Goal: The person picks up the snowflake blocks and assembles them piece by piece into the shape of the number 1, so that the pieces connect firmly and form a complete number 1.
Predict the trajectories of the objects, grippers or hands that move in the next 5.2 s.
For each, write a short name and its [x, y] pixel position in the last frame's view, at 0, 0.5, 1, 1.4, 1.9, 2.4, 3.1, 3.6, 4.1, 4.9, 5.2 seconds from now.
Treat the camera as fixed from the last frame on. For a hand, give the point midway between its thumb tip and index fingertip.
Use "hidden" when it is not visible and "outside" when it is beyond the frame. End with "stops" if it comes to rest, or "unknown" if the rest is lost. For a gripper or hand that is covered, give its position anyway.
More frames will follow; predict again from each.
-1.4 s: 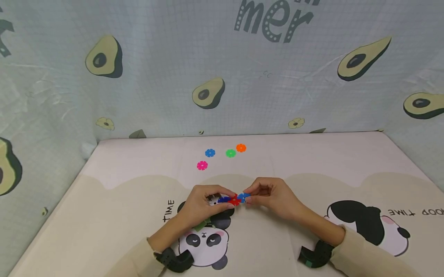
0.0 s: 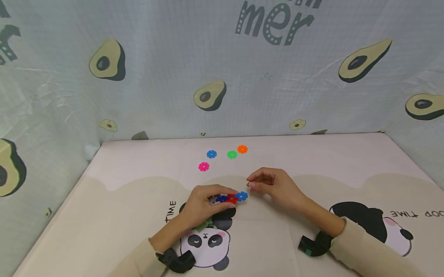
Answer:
orange snowflake block: [242, 149] [242, 149] [242, 149] [242, 149] [242, 150] [242, 149] [242, 149] [244, 149] [246, 150] [251, 173] [253, 180]
right hand: [246, 184] [247, 157] [246, 147] [246, 148] [241, 149] [239, 149] [236, 148] [239, 149] [244, 149] [250, 171] [252, 178]

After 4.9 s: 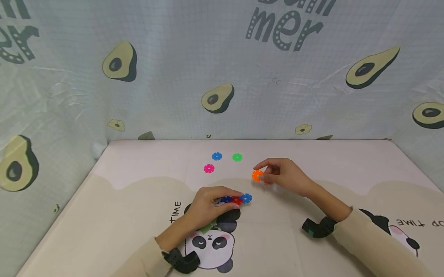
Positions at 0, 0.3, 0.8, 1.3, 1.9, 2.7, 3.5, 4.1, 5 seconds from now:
orange snowflake block: [257, 175] [260, 182] [259, 193] [256, 197] [255, 198] [254, 200] [253, 201] [254, 199] [249, 197]
right hand: [255, 174] [258, 181] [256, 190] [254, 195] [253, 195] [250, 196] [248, 197] [251, 196] [247, 193]

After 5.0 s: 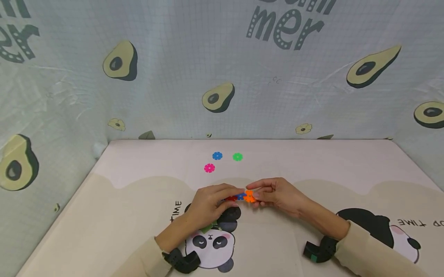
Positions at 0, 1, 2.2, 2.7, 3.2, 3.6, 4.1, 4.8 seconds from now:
blue snowflake block: [241, 197] [240, 198] [239, 198] [239, 198] [240, 198] [240, 198] [236, 193] [235, 189]
orange snowflake block: [250, 196] [249, 199] [249, 199] [248, 199] [249, 199] [248, 198] [245, 193] [243, 187]
pink snowflake block: [210, 168] [210, 168] [213, 169] [227, 172] [231, 171] [236, 171] [247, 174] [257, 184]
left hand: [238, 198] [238, 199] [238, 199] [238, 199] [238, 199] [238, 198] [234, 194] [232, 190]
right hand: [247, 192] [227, 171] [220, 172] [229, 171] [224, 172] [232, 171] [244, 172] [255, 183]

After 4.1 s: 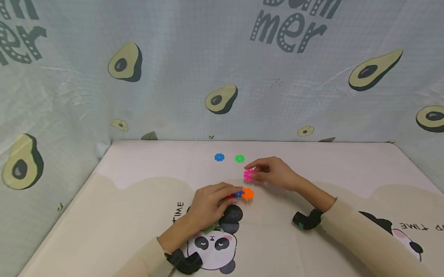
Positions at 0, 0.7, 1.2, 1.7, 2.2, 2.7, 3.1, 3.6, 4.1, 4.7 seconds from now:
blue snowflake block: [239, 194] [237, 190] [238, 191] [238, 193] [238, 193] [235, 192] [231, 194] [228, 195] stops
orange snowflake block: [248, 194] [245, 188] [247, 191] [247, 193] [247, 193] [244, 193] [240, 195] [238, 197] stops
pink snowflake block: [250, 175] [259, 185] [258, 187] [258, 189] [258, 191] [254, 191] [249, 192] [247, 194] stops
right hand: [246, 173] [257, 184] [256, 187] [256, 189] [256, 191] [252, 192] [246, 192] [245, 195] stops

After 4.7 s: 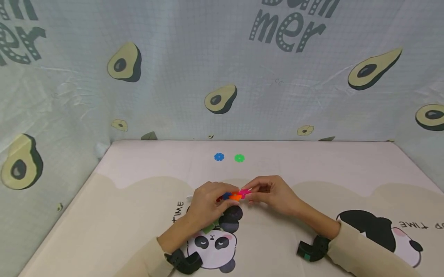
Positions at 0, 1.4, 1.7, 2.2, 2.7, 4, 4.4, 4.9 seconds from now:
green snowflake block: [239, 158] [239, 158] [239, 158] [240, 158] [240, 159] [252, 169] [255, 183] [252, 188]
right hand: [243, 195] [246, 161] [241, 156] [237, 157] [236, 157] [247, 168] [251, 180] [248, 186]

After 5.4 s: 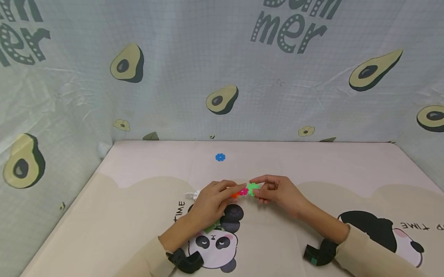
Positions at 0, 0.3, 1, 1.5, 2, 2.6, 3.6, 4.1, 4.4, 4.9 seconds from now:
multicolored snowflake block chain: [230, 195] [230, 195] [229, 194] [229, 192] [229, 193] [229, 194] [229, 194] [229, 190] [227, 193] [220, 194]
orange snowflake block: [235, 195] [236, 197] [233, 192] [233, 190] [232, 191] [232, 192] [231, 191] [232, 187] hidden hidden
pink snowflake block: [243, 192] [244, 193] [243, 195] [243, 193] [243, 195] [243, 196] [242, 196] [242, 193] [238, 196] [231, 195]
green snowflake block: [253, 189] [253, 190] [252, 193] [252, 192] [252, 193] [251, 193] [250, 193] [250, 194] [247, 194] [240, 195]
right hand: [249, 188] [249, 190] [248, 193] [247, 193] [248, 193] [246, 194] [245, 194] [245, 193] [244, 192] [239, 192]

